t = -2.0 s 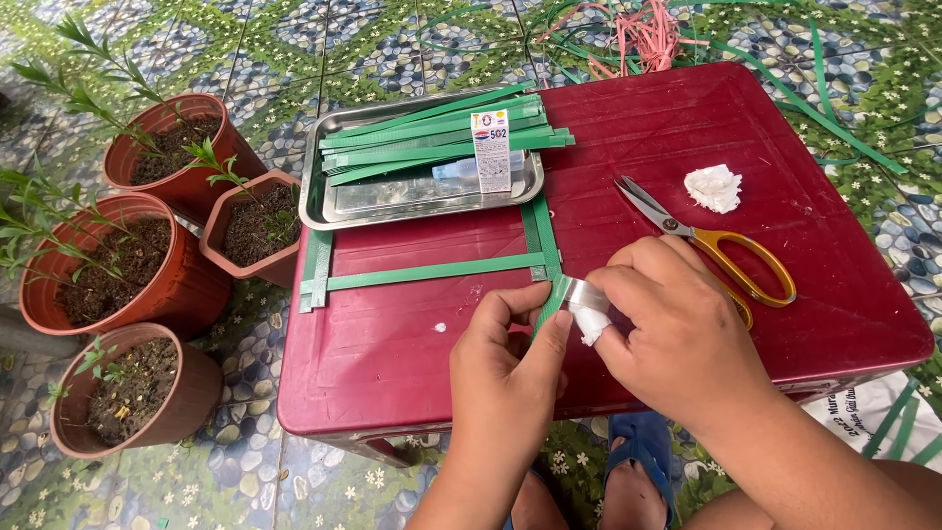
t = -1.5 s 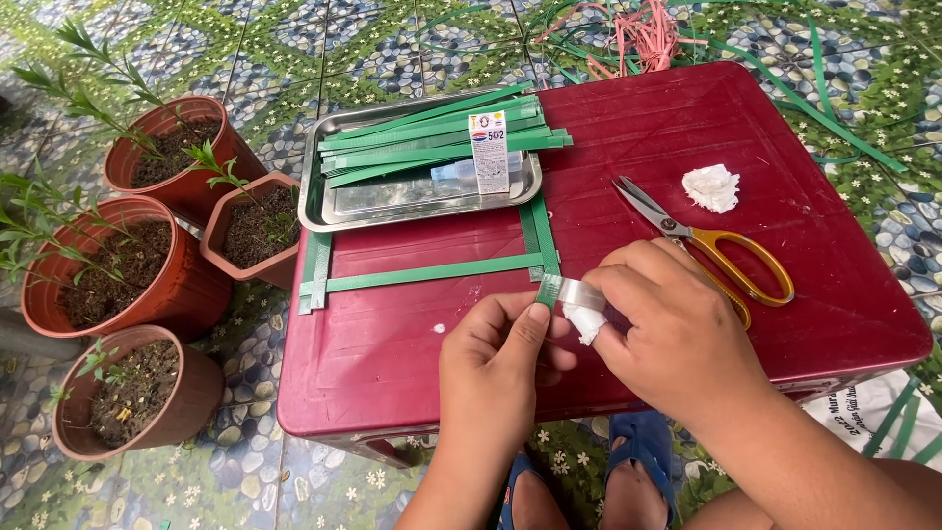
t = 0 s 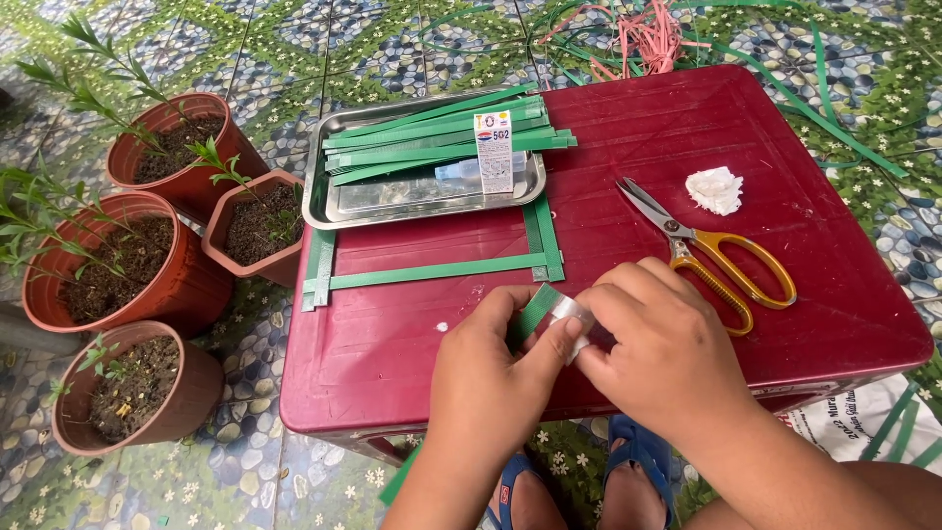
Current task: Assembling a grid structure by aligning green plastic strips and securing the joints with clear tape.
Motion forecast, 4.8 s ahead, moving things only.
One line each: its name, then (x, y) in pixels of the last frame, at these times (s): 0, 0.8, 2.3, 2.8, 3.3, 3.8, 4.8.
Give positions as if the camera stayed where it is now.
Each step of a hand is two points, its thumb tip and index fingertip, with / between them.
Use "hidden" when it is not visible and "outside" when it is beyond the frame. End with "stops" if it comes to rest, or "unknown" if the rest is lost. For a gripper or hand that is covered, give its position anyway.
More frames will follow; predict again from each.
green plastic strip: (527, 318) (353, 390) (349, 384) (348, 389) (344, 423) (490, 301) (586, 381)
clear tape roll: (574, 315) (506, 359) (497, 376) (496, 371) (495, 358) (574, 285) (652, 264)
yellow-handled scissors: (701, 250) (685, 254) (614, 335) (657, 308) (711, 246) stops
left hand: (574, 324)/(548, 313) (518, 361)/(496, 340) (512, 377)/(482, 366) (507, 373)/(465, 374) (510, 362)/(473, 371) (541, 302)/(521, 321) (513, 289)/(535, 289)
right hand: (589, 317)/(590, 317) (722, 288)/(733, 254) (663, 355)/(642, 316) (673, 339)/(668, 306) (738, 273)/(757, 246) (594, 324)/(587, 294) (558, 350)/(553, 373)

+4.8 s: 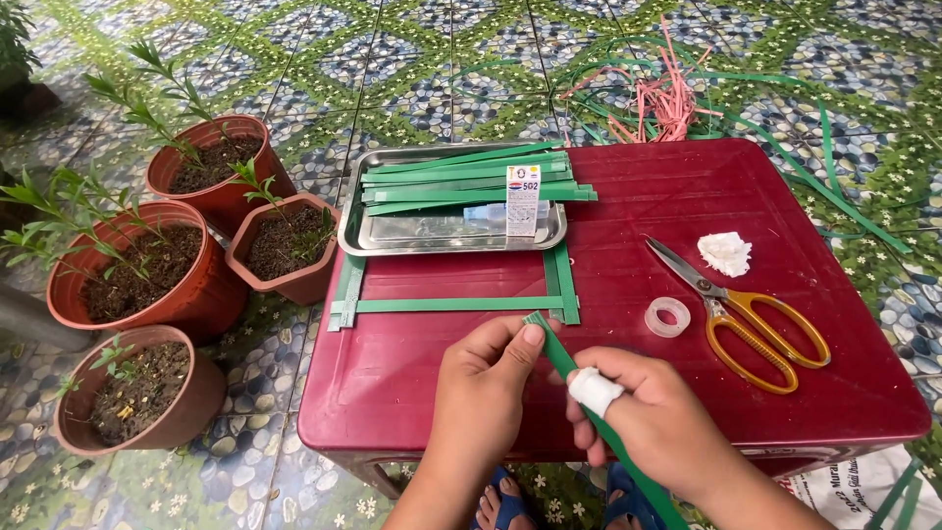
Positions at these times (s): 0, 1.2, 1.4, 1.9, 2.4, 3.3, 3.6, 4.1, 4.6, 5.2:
green plastic strip: (601, 421) (620, 438) (612, 440) (612, 440) (600, 444) (607, 433) (561, 367) (587, 429) (597, 444) (596, 445)
left hand: (539, 328)/(558, 329) (554, 344)/(578, 344) (560, 339)/(569, 360) (513, 332)/(575, 338) (526, 323)/(565, 351) (537, 322)/(539, 343) (533, 325)/(546, 377) (529, 323)/(546, 338) (543, 331)/(525, 376) (546, 327)/(550, 357)
right hand: (574, 389)/(569, 411) (569, 384)/(576, 413) (565, 388)/(579, 424) (564, 386)/(569, 417) (553, 393)/(565, 426) (580, 392)/(553, 388) (556, 388)/(564, 421) (571, 376)/(539, 389) (556, 394)/(563, 410) (555, 393)/(566, 413)

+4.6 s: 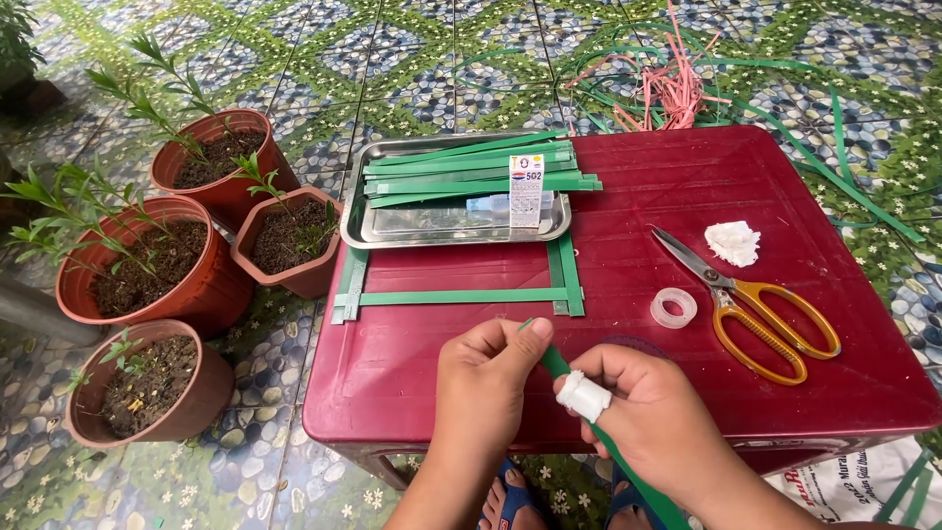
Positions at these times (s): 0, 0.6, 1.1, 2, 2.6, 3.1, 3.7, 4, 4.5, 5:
green plastic strip: (601, 436) (599, 436) (605, 432) (623, 425) (642, 413) (644, 413) (613, 427) (536, 337) (630, 299) (539, 272)
left hand: (545, 322)/(527, 368) (547, 318)/(552, 349) (513, 303)/(553, 322) (484, 298)/(532, 332) (485, 306)/(517, 335) (499, 314)/(525, 360) (496, 301)/(509, 307) (415, 278)/(413, 273) (515, 332)/(494, 324) (404, 303)/(386, 299)
right hand: (558, 385)/(566, 401) (558, 384)/(569, 405) (560, 383)/(573, 405) (588, 383)/(572, 376) (606, 353)/(593, 351) (607, 352)/(596, 350) (575, 397)/(554, 394) (604, 382)/(592, 368) (634, 323)/(670, 277) (618, 357)/(648, 320)

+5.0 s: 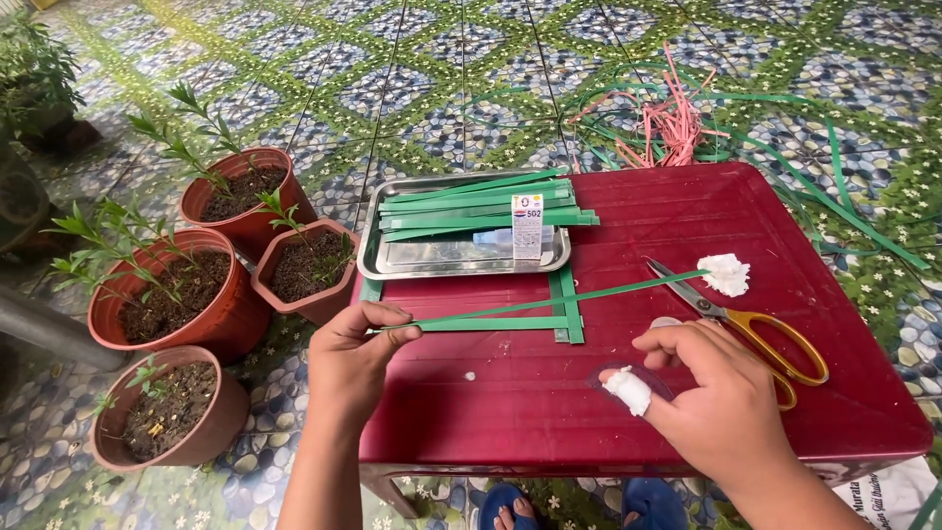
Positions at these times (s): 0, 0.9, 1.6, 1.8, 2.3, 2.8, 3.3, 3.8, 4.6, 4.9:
green plastic strip: (542, 303) (578, 341) (731, 327) (718, 328) (701, 342) (648, 358) (594, 387) (573, 389) (551, 383) (527, 359)
left hand: (419, 331)/(402, 328) (503, 352)/(489, 349) (591, 400)/(582, 434) (585, 405)/(574, 439) (552, 401)/(551, 428) (514, 399)/(517, 419) (573, 415)/(563, 430) (551, 413)/(561, 427) (555, 396)/(549, 393) (504, 370)/(515, 365)
right hand: (614, 382)/(640, 348) (634, 354)/(626, 317) (614, 379)/(588, 354) (622, 372)/(587, 351) (651, 339)/(617, 304) (674, 320)/(642, 292) (616, 365)/(582, 327) (641, 343)/(608, 318) (623, 356)/(597, 323) (605, 373)/(594, 331)

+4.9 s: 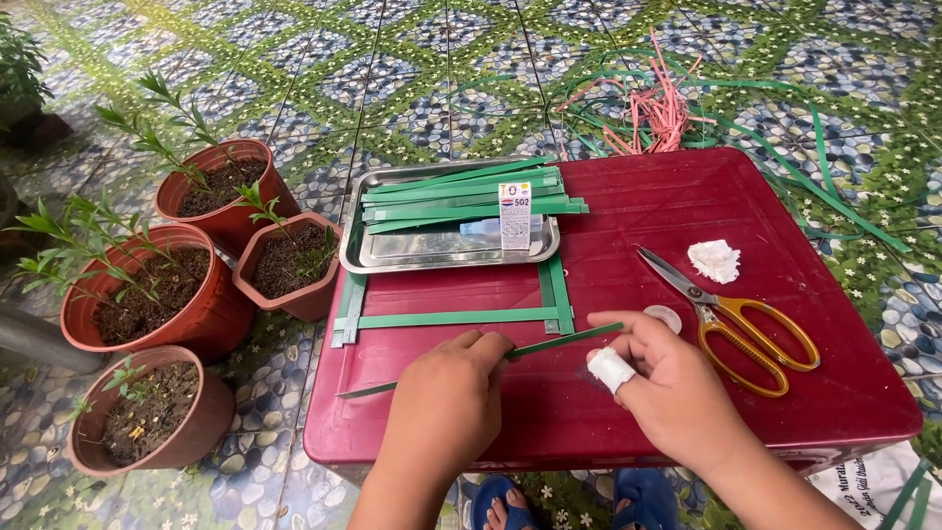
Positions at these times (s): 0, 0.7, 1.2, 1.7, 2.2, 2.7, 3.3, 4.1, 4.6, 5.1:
green plastic strip: (515, 353) (565, 351) (546, 336) (517, 344) (515, 354) (519, 356) (513, 365) stops
clear tape roll: (662, 319) (662, 319) (656, 325) (618, 310) (566, 364) (568, 371) (568, 362) (576, 364) stops
left hand: (491, 366)/(503, 360) (518, 377)/(542, 351) (542, 361)/(556, 362) (544, 355)/(548, 339) (565, 360)/(558, 354) (566, 359)/(563, 366) (564, 363)/(563, 357) (568, 369)/(565, 363) (566, 359)/(564, 358) (568, 358)/(568, 356)
right hand: (596, 366)/(584, 323) (606, 379)/(585, 335) (668, 328)/(667, 303) (656, 347)/(627, 320) (576, 404)/(570, 337) (570, 401)/(560, 346) (570, 394)/(567, 343) (567, 400)/(573, 341) (562, 411)/(572, 349) (564, 409)/(572, 348)

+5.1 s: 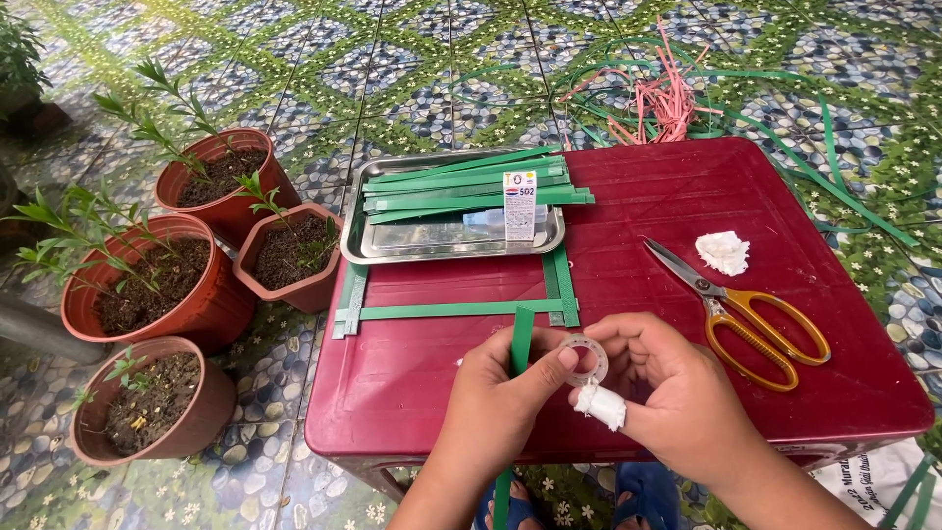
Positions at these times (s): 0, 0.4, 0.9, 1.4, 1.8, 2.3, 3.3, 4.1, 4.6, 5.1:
left hand: (576, 350)/(576, 348) (581, 358)/(584, 360) (577, 357)/(568, 357) (583, 359)/(572, 371) (578, 356)/(568, 364) (582, 364)/(570, 366) (584, 364)/(577, 360) (574, 355)/(571, 358) (569, 353)/(565, 359) (580, 369)/(563, 346)
right hand: (572, 402)/(580, 340) (567, 408)/(561, 341) (573, 405)/(575, 342) (571, 409)/(579, 346) (577, 402)/(591, 335) (572, 411)/(581, 343) (572, 408)/(560, 343) (573, 401)/(581, 343) (570, 397)/(576, 332) (591, 376)/(600, 335)

